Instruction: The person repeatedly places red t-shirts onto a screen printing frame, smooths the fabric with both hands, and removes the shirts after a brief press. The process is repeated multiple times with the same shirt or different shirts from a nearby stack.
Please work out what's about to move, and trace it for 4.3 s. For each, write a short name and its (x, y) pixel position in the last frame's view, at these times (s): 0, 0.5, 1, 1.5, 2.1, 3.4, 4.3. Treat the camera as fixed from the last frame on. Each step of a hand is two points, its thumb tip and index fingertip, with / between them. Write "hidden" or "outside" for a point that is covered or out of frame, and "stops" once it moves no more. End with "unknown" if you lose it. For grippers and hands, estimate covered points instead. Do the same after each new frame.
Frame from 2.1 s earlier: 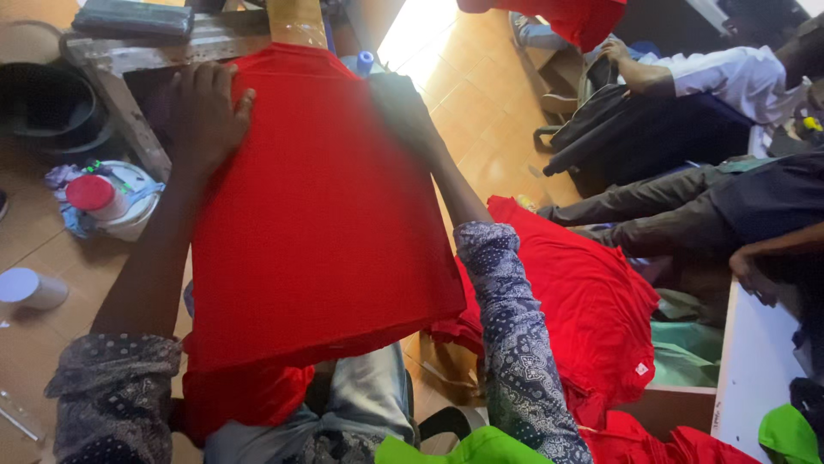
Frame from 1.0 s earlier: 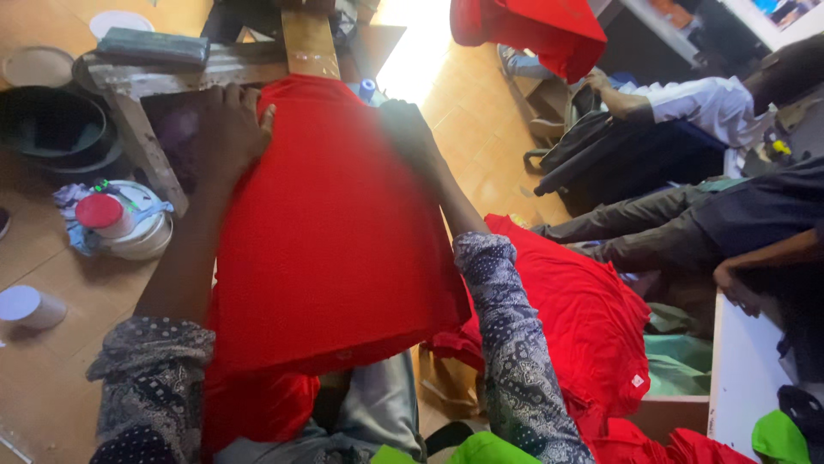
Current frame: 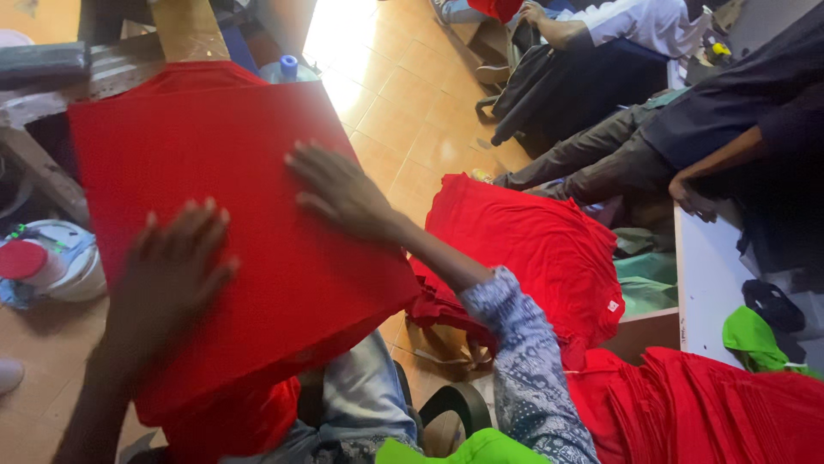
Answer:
red t-shirt: (238, 238) (217, 223) (209, 248) outside hidden hidden hidden
red t-shirt with green print: (496, 6) (496, 6) (496, 6) (496, 6) (496, 6) (237, 242) (221, 249)
left hand: (228, 268)/(221, 218) (229, 340)/(220, 277) (160, 255)/(161, 209) (54, 398)/(49, 343) (277, 336)/(284, 296) (202, 132)/(203, 95) (229, 344)/(212, 288)
right hand: (301, 199)/(289, 159) (309, 273)/(284, 233) (260, 125)/(250, 104) (198, 441)/(146, 432) (381, 278)/(371, 274) (230, 123)/(210, 93) (241, 118)/(238, 100)

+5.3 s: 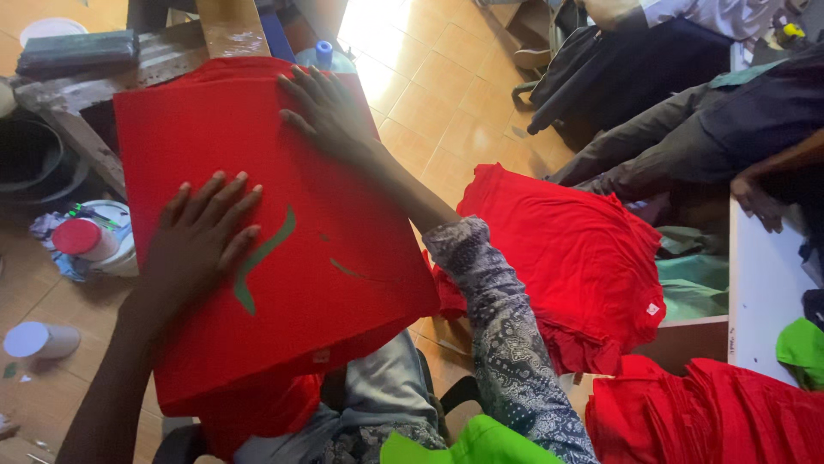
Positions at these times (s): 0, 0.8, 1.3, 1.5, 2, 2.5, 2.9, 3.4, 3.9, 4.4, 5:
red t-shirt with green print: (270, 232) (270, 227) (261, 223) (261, 222) (265, 224) (264, 211) (279, 214) (271, 203) (277, 212) (266, 208) (261, 217)
left hand: (248, 235)/(256, 191) (218, 163)/(223, 124) (214, 242)/(213, 198) (216, 250)/(221, 205) (207, 170)/(201, 132) (223, 271)/(214, 223) (195, 151)/(189, 113) (260, 329)/(250, 278) (211, 355)/(213, 318) (196, 363)/(201, 340) (198, 399)/(203, 373)
right hand: (282, 112)/(279, 77) (270, 113)/(253, 82) (305, 199)/(284, 158) (312, 195)/(291, 158) (277, 130)/(265, 89) (330, 208)/(311, 172) (287, 100)/(278, 71) (340, 277)/(314, 237) (370, 244)/(362, 210) (374, 236)/(374, 210) (363, 246)/(358, 224)

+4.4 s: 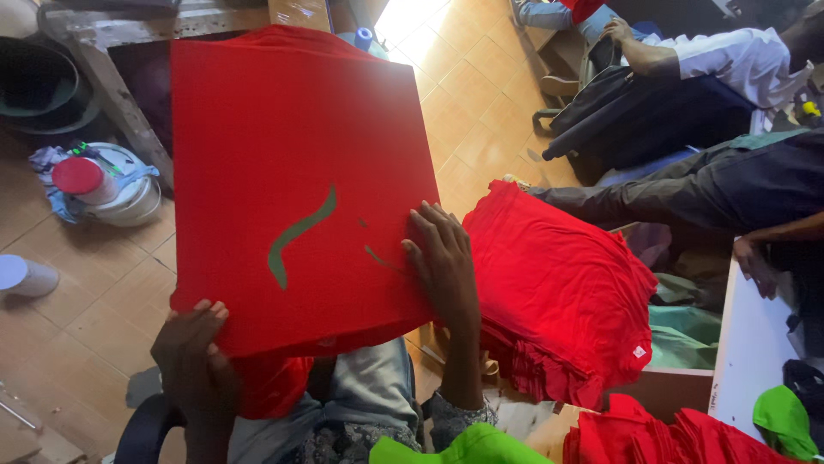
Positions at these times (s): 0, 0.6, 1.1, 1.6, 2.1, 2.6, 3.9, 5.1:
red t-shirt with green print: (303, 193) (298, 204) (31, 199) hidden hidden hidden hidden hidden
red t-shirt with green print: (579, 8) (579, 8) (579, 8) (579, 8) (416, 187) (362, 181) (327, 186) (324, 196)
left hand: (209, 340)/(217, 318) (209, 380)/(215, 353) (236, 366)/(244, 338) (281, 338)/(288, 320) (341, 330)/(347, 300) (377, 289)/(360, 234) (302, 320)/(301, 268) (279, 73)/(272, 49)
right hand: (407, 242)/(412, 216) (397, 251)/(395, 227) (341, 305)/(326, 301) (402, 284)/(391, 282) (453, 276)/(442, 266) (401, 242)/(388, 192) (358, 152)/(351, 112) (314, 70)/(319, 48)

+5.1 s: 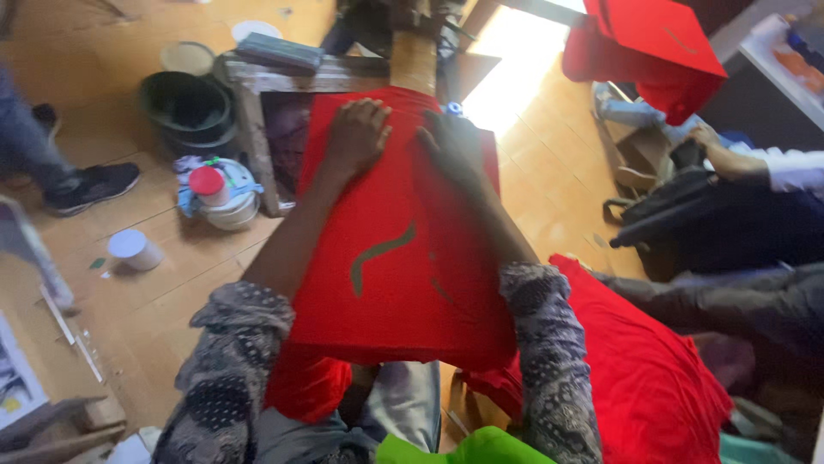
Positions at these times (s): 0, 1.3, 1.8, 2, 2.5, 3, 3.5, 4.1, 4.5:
red t-shirt with green print: (399, 232) (396, 227) (399, 226) (398, 228) (400, 227) (399, 230) (394, 226) (404, 208) (398, 212)
left hand: (390, 128)/(389, 109) (388, 128)/(388, 118) (388, 129)/(393, 112) (392, 134)/(394, 113) (387, 136)/(392, 118) (386, 136)/(390, 120) (382, 196)/(387, 169) (369, 323)/(386, 274) (363, 305)/(374, 256)
right hand: (418, 129)/(425, 113) (421, 129)/(427, 116) (417, 146)/(425, 116) (417, 148)/(426, 117) (415, 147)/(423, 119) (407, 144)/(417, 117) (418, 214)/(418, 176) (472, 263)/(459, 240) (473, 253)/(468, 221)

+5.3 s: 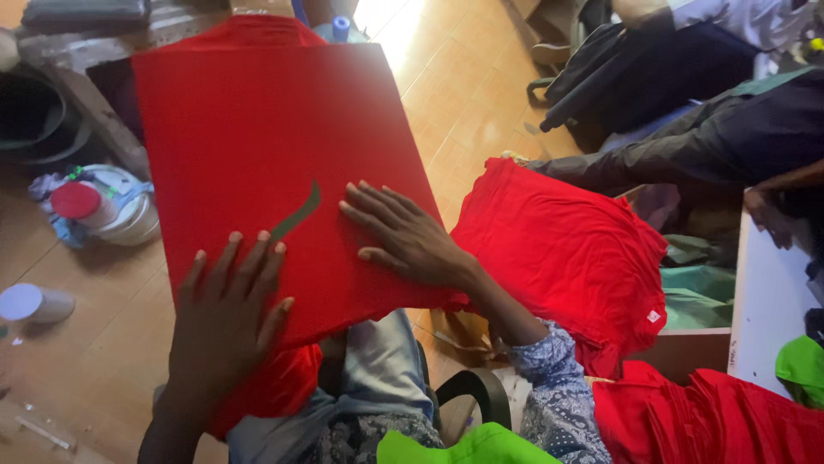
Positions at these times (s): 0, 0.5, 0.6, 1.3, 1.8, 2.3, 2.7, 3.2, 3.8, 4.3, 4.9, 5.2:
red t-shirt with green print: outside outside outside outside outside outside outside outside outside outside (317, 203) (304, 205)
left hand: (286, 304)/(277, 248) (290, 306)/(282, 252) (291, 305)/(283, 252) (274, 298)/(258, 251) (267, 292)/(250, 248) (289, 323)/(294, 287) (320, 348)/(318, 315) (318, 349)/(322, 316) (342, 347)/(336, 310) (366, 328)/(372, 292) (338, 313)/(313, 257) (303, 309)/(297, 249)
right hand: (360, 253)/(342, 204) (366, 247)/(349, 222) (366, 243)/(354, 225) (356, 252)/(338, 219) (353, 252)/(335, 213) (352, 281)/(342, 272) (325, 331)/(319, 326) (324, 335)/(321, 319) (342, 332)/(337, 318) (380, 320)/(369, 301) (395, 261)/(391, 207) (377, 254)/(357, 204)

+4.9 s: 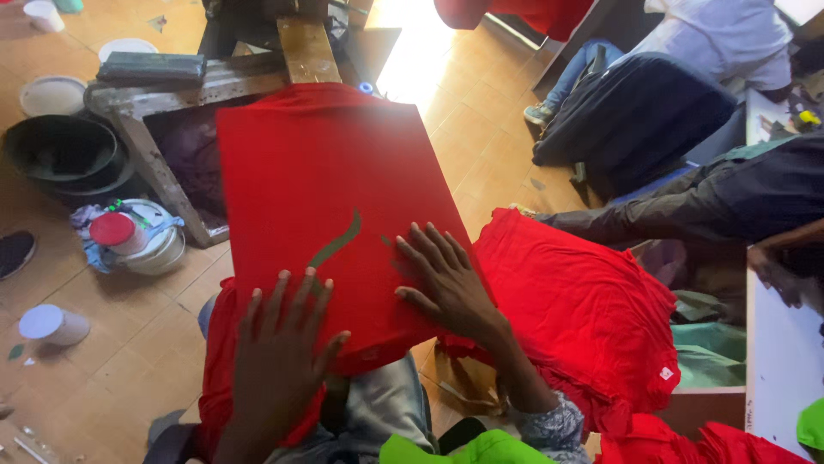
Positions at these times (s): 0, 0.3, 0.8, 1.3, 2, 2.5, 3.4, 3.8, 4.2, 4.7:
red t-shirt with green print: (337, 226) (324, 227) (309, 231) (302, 230) (294, 230) (319, 240) (312, 224) (310, 222) (300, 237) (285, 254)
left hand: (345, 336)/(326, 282) (313, 331)/(313, 274) (294, 307)/(297, 258) (291, 305)/(288, 259) (295, 310)/(298, 264) (306, 168)/(309, 144) (209, 101)/(203, 92) (194, 100)/(197, 88) (186, 130)/(170, 101) (176, 357)/(163, 309)
right hand: (401, 291)/(400, 241) (384, 283)/(370, 237) (363, 286)/(350, 244) (360, 289)/(347, 251) (357, 282)/(339, 250) (310, 160)/(302, 125) (368, 108)/(369, 117) (378, 138)/(381, 122) (393, 173)/(402, 148) (442, 296)/(437, 264)

